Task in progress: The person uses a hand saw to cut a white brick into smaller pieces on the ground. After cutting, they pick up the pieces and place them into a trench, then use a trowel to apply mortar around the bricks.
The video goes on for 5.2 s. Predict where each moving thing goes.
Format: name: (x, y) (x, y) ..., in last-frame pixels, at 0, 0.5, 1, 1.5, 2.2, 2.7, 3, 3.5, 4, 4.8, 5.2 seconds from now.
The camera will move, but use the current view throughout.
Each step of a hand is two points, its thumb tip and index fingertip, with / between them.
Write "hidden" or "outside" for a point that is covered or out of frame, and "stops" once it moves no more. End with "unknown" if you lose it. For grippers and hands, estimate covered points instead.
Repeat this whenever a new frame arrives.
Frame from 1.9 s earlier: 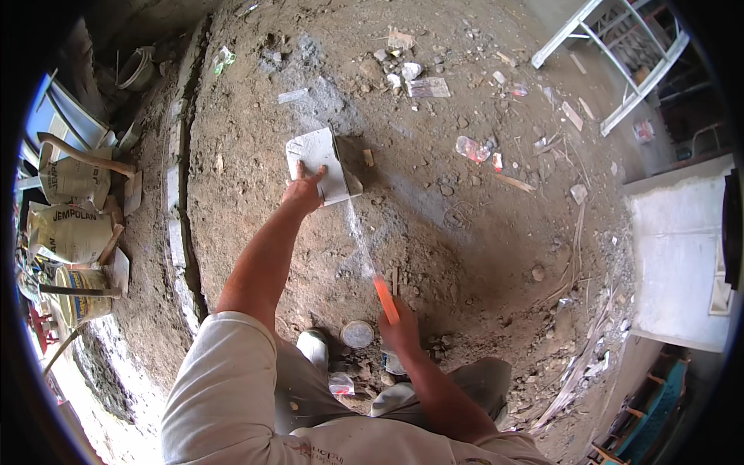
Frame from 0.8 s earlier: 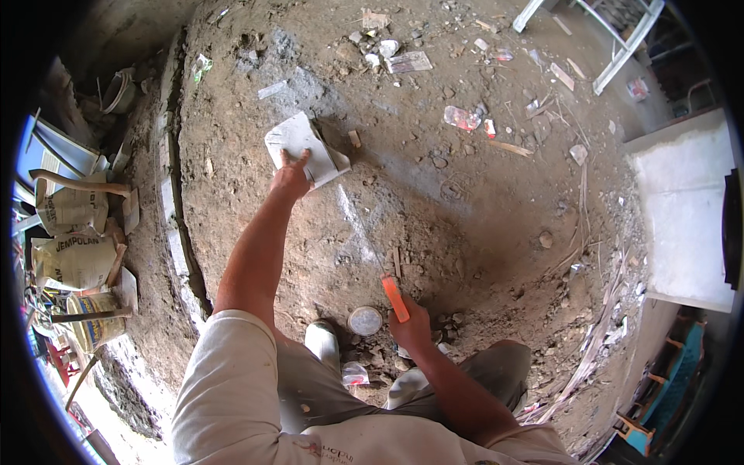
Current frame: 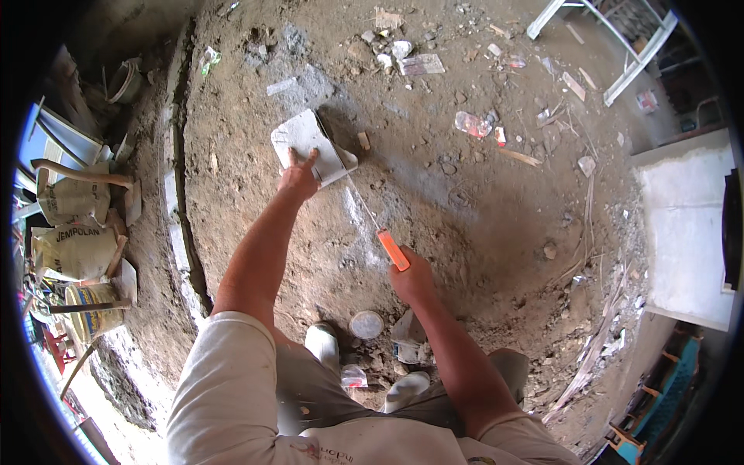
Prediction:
hand saw with orange handle: (367, 209) (371, 218) (389, 252) (385, 246) (395, 263) (397, 253) (389, 254) (414, 250) (382, 231) (364, 221) (360, 221)
white brick: (309, 149) (311, 149) (311, 149) (307, 146) (312, 146) (305, 146) (308, 145) (304, 143) (320, 164) (328, 164) (327, 163)
left hand: (314, 184)/(314, 148) (315, 184)/(316, 148) (318, 187)/(317, 149) (312, 185)/(312, 149) (313, 178)/(316, 145) (306, 178)/(313, 148) (310, 178)/(314, 148) (347, 166)/(305, 138) (333, 194)/(295, 179) (343, 198)/(308, 183) (341, 197)/(306, 182)
right hand: (396, 269)/(396, 252) (400, 279)/(399, 266) (420, 320)/(420, 307) (416, 316)/(416, 303) (418, 323)/(419, 309) (436, 324)/(439, 315) (424, 334)/(428, 326) (441, 340)/(444, 334) (415, 314)/(418, 308) (395, 298)/(398, 293) (396, 299)/(399, 295)

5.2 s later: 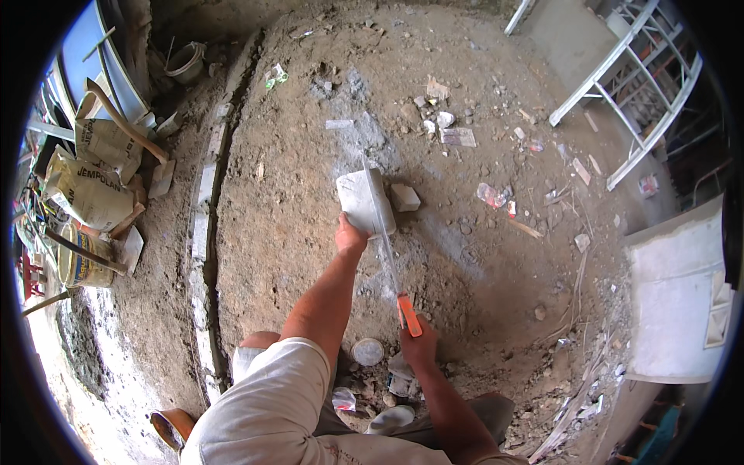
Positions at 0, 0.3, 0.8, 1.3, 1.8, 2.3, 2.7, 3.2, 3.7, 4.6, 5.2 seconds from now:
hand saw with orange handle: (388, 256) (388, 256) (387, 258) (388, 256) (389, 250) (390, 254) (392, 265) (383, 228) (384, 223) (391, 250) (382, 229)
left hand: (370, 234)/(343, 214) (370, 234)/(342, 215) (366, 229)/(342, 215) (366, 229)/(342, 214) (368, 230)/(343, 214) (367, 231)/(344, 216) (366, 232)/(343, 216) (366, 227)/(339, 197) (369, 231)/(350, 198) stops
right hand: (405, 329)/(408, 325) (404, 330)/(407, 325) (402, 332)/(405, 330) (405, 332)/(408, 330) (406, 321)/(407, 317) (409, 327)/(412, 319) (409, 334)/(412, 325) (401, 294)/(406, 287) (407, 284)/(407, 277) (411, 311)/(411, 301) (403, 295)/(404, 291)

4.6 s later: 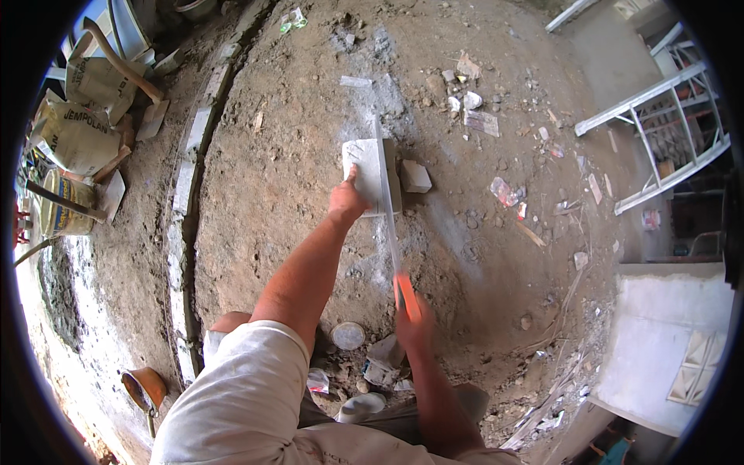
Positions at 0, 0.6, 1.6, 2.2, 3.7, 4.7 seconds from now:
hand saw with orange handle: (392, 232) (386, 207) (393, 257) (396, 262) (389, 206) (388, 202)
right hand: (403, 304)/(404, 292) (396, 285)/(398, 280) (401, 325)/(403, 314) (404, 338)/(409, 324) (399, 287)/(402, 278) (398, 280)/(401, 266)

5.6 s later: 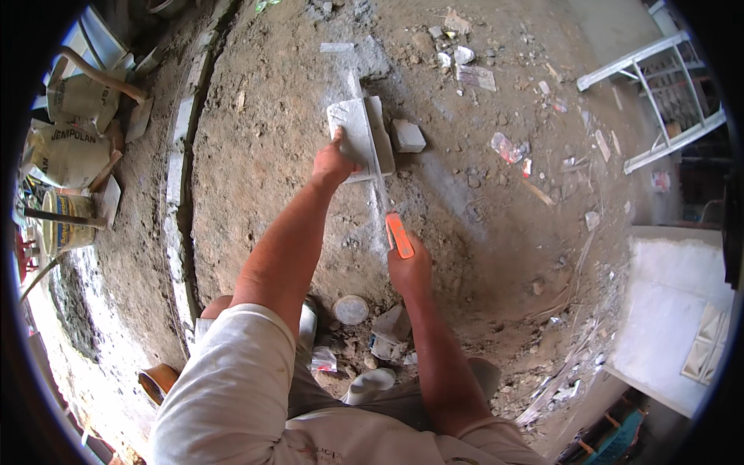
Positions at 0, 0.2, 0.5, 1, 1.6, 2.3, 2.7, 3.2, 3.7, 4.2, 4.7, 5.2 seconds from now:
hand saw with orange handle: (377, 174) (392, 246) (377, 176) (374, 159) (412, 285) (441, 242) (413, 212) (391, 215) (386, 227) (373, 173) (373, 183) (387, 215)
white brick: (360, 138) (358, 137) (360, 137) (360, 137) (356, 138) (382, 129) (355, 125) (354, 128) (354, 130) (353, 128) (353, 128) (360, 128)
left hand: (355, 167)/(337, 127) (354, 166)/(336, 127) (352, 166)/(336, 127) (353, 169)/(335, 128) (350, 127)/(307, 108) (379, 125)/(367, 78) (335, 139)/(332, 95) (336, 142)/(326, 96) (349, 105)/(341, 96) (342, 103)/(339, 104) (342, 103)/(340, 104) (349, 102)/(347, 104)
right hand: (396, 253)/(401, 241) (407, 317)/(412, 303) (394, 261)/(401, 247) (391, 239)/(395, 227) (430, 380)/(433, 365) (434, 365)/(445, 367) (422, 328)/(428, 326) (407, 328)/(417, 325) (399, 341)/(412, 339) (397, 293)/(411, 285) (398, 294)/(407, 278) (403, 319)/(416, 297)

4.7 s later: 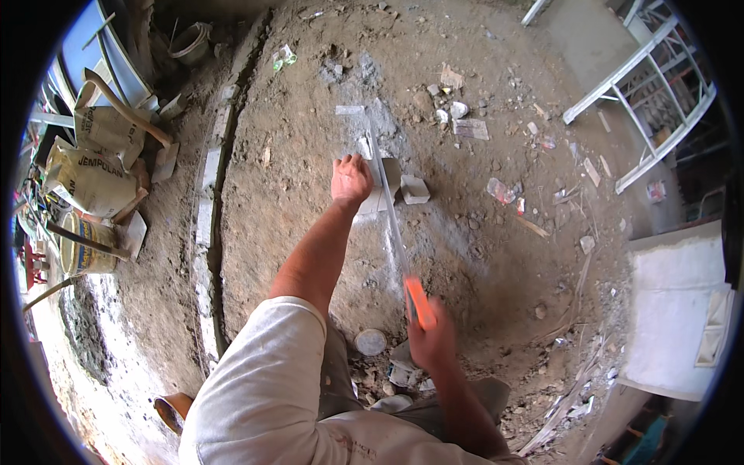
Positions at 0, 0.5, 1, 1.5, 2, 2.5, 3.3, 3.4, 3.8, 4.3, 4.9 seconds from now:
hand saw with orange handle: (395, 232) (406, 257) (412, 265) (408, 250) (398, 231) (396, 224) (402, 237) (404, 238) (407, 236) (405, 258) (406, 273)
right hand: (417, 319)/(424, 306) (422, 340)/(432, 322) (427, 347)/(437, 328) (423, 328)/(433, 308) (415, 305)/(427, 285) (407, 297)/(418, 280) (410, 304)/(416, 291) (408, 307)/(414, 295) (405, 303)/(415, 275) (407, 325)/(416, 296) (412, 338)/(419, 317)

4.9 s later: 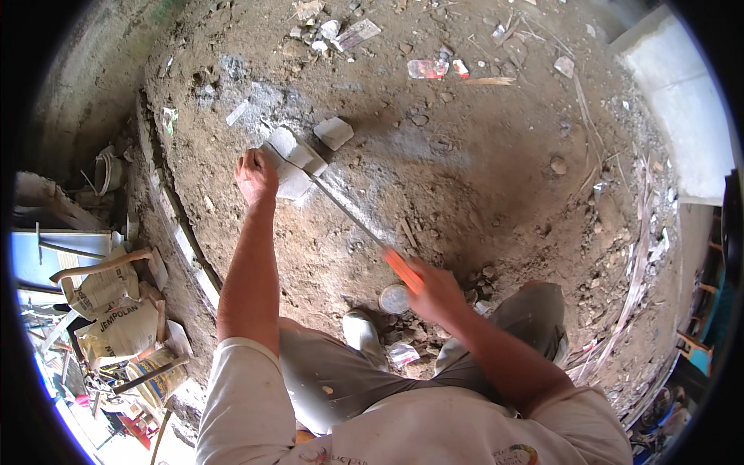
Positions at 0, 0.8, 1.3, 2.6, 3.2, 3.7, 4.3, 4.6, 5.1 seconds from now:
hand saw with orange handle: (362, 227) (366, 223) (385, 236) (349, 218) stops
white brick: (287, 173) (291, 171) (289, 174) (301, 172) (305, 172) stops
left hand: (259, 152)/(262, 154) (260, 152)/(261, 153) (259, 151)/(262, 153) (302, 182)/(283, 170) (322, 186)/(306, 186) stops
right hand: (410, 288)/(405, 262) (418, 284)/(415, 262) (442, 305)/(442, 288) (418, 291)/(424, 284) (414, 274)/(417, 266) (407, 269)/(409, 262) (409, 270)/(408, 262) (409, 269)/(411, 264) (409, 273)/(410, 268)

